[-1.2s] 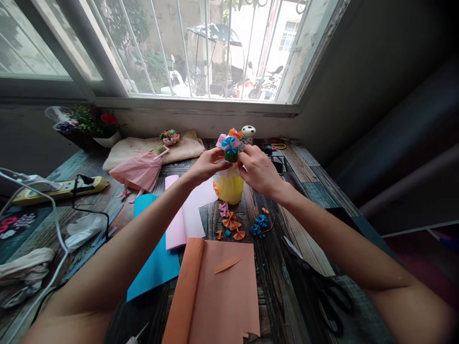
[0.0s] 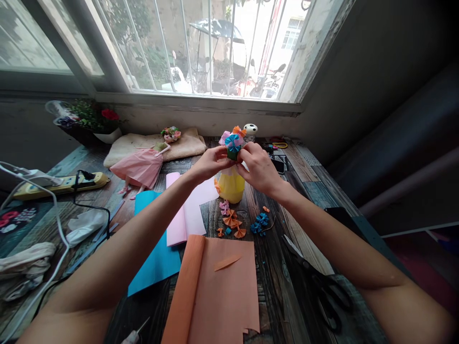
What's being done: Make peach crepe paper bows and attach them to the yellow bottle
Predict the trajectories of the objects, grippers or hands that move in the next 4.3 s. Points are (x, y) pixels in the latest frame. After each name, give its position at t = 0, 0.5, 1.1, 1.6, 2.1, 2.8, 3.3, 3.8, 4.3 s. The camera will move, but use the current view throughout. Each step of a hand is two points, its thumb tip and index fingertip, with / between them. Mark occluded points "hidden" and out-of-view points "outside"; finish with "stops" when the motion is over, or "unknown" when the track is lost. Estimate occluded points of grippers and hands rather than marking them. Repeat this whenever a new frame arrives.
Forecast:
left hand: (240, 164)/(240, 155) (242, 164)/(240, 154) (241, 163)/(239, 155) (242, 162)/(239, 155) (241, 162)/(239, 154) (239, 158)/(241, 151) (236, 158)/(239, 151) (239, 162)/(238, 150) (231, 163)/(228, 148)
right hand: (239, 162)/(238, 164) (243, 163)/(242, 164) (245, 161)/(246, 157) (240, 162)/(245, 156) (239, 161)/(244, 155) (243, 160)/(245, 152) (249, 158)/(245, 150) (248, 155)/(247, 149) (262, 160)/(260, 157)

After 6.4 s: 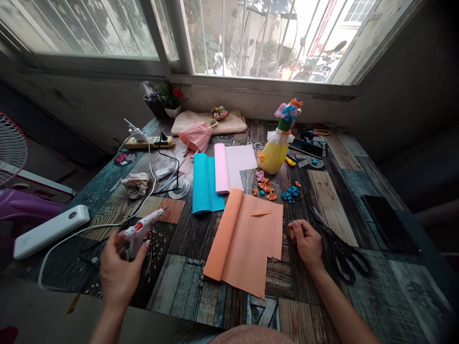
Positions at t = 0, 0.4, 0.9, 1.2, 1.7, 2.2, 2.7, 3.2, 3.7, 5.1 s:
left hand: (145, 241)/(121, 234) (199, 223)/(196, 225) (184, 224)/(184, 238) (174, 237)/(176, 256) (213, 230)/(218, 229) (168, 230)/(165, 235) (179, 231)/(177, 234) (229, 242)/(229, 246) (288, 238)/(286, 247) (274, 151)/(269, 156)
right hand: (294, 223)/(290, 229) (295, 224)/(291, 229) (294, 224)/(291, 229) (294, 224)/(290, 229) (294, 223)/(290, 229) (293, 222)/(290, 229) (245, 230)/(239, 214) (294, 224)/(285, 231) (357, 203)/(350, 221) (314, 148)/(313, 150)

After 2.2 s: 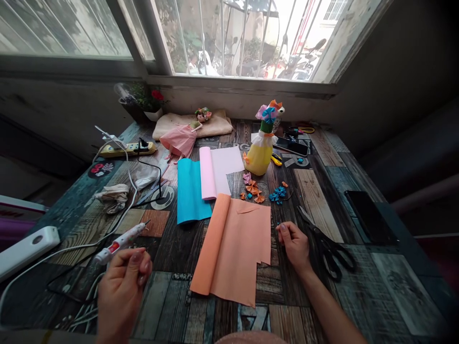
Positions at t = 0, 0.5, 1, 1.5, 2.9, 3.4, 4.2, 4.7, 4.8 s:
left hand: (145, 251)/(144, 255) (156, 252)/(156, 253) (213, 257)/(214, 260) (274, 247)/(273, 255) (257, 155)/(252, 160) (245, 162)/(243, 166) (280, 220)/(280, 224) (162, 183)/(157, 184) (154, 186)/(148, 187)
right hand: (281, 225)/(278, 232) (229, 242)/(222, 226) (278, 233)/(269, 241) (338, 207)/(332, 225) (297, 149)/(296, 152) (301, 179)/(301, 184) (328, 184)/(326, 182) (308, 210)/(301, 204) (306, 212)/(300, 207)

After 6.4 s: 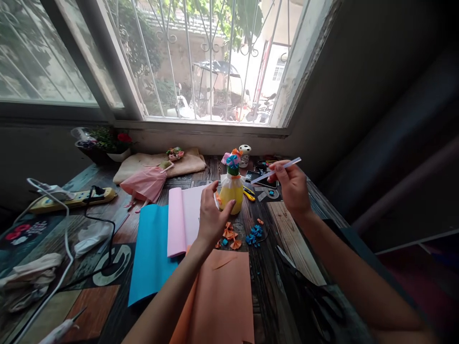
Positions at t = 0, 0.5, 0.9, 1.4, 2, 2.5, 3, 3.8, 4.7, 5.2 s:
translucent glue stick: (276, 170) (255, 162) (254, 163) (250, 165) (249, 164) (250, 164) (249, 163) (247, 162) (248, 163) (256, 161)
left hand: (232, 201)/(221, 184) (238, 181)/(224, 168) (228, 181)/(227, 180) (231, 181)/(231, 181) stops
right hand: (277, 166)/(270, 171) (251, 160)/(250, 166) (249, 162)/(248, 167) (246, 163)/(245, 167) (246, 162)/(245, 167) (246, 162)/(245, 166) (246, 161)/(244, 166) (242, 161)/(243, 166) (244, 162)/(244, 166) (252, 160)/(251, 165)

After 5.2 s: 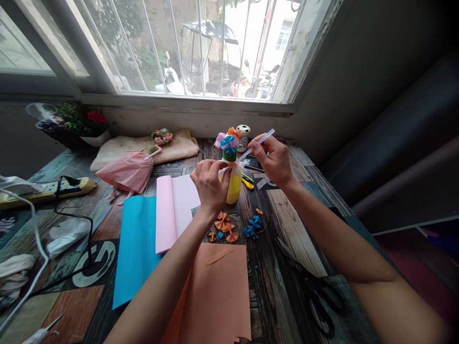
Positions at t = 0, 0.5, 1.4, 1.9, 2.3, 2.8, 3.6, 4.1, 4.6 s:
translucent glue stick: (256, 144) (258, 148) (268, 153) (247, 243) (67, 261) hidden hidden hidden hidden
left hand: (229, 168)/(227, 166) (227, 169)/(226, 165) (225, 172)/(227, 164) (237, 262)/(243, 258) (84, 261)/(95, 254) unknown
right hand: (251, 142)/(250, 149) (252, 145)/(251, 153) (264, 153)/(259, 156) (243, 247)/(237, 249) (247, 281)/(240, 281) (250, 300)/(244, 301) outside/(233, 323) outside/(257, 319) (253, 303)/(257, 297)

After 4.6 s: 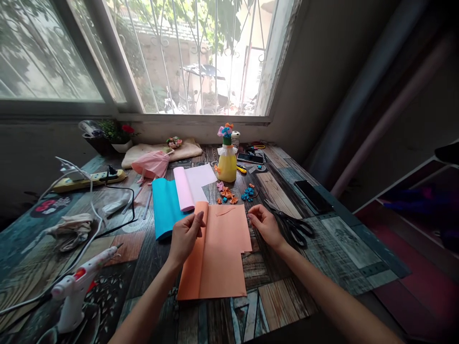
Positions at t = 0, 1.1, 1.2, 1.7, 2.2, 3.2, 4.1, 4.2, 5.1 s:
small peach crepe paper scrap: (226, 210) (226, 210) (226, 210) (226, 210) (226, 210) (226, 210) (226, 210) (226, 210) (216, 213)
left hand: (204, 214)/(203, 227) (207, 211)/(203, 213) (206, 211)/(203, 211) (212, 215)/(207, 228) (239, 241)/(235, 245) (216, 219)/(216, 208) (216, 223)/(216, 227) (215, 222)/(216, 226) (212, 213)/(210, 213)
right hand: (248, 214)/(251, 218) (248, 203)/(250, 211) (246, 205)/(248, 211) (244, 210)/(247, 221) (234, 236)/(220, 232) (231, 223)/(230, 226) (229, 206)/(228, 209) (229, 207)/(228, 208) (218, 216)/(222, 217)

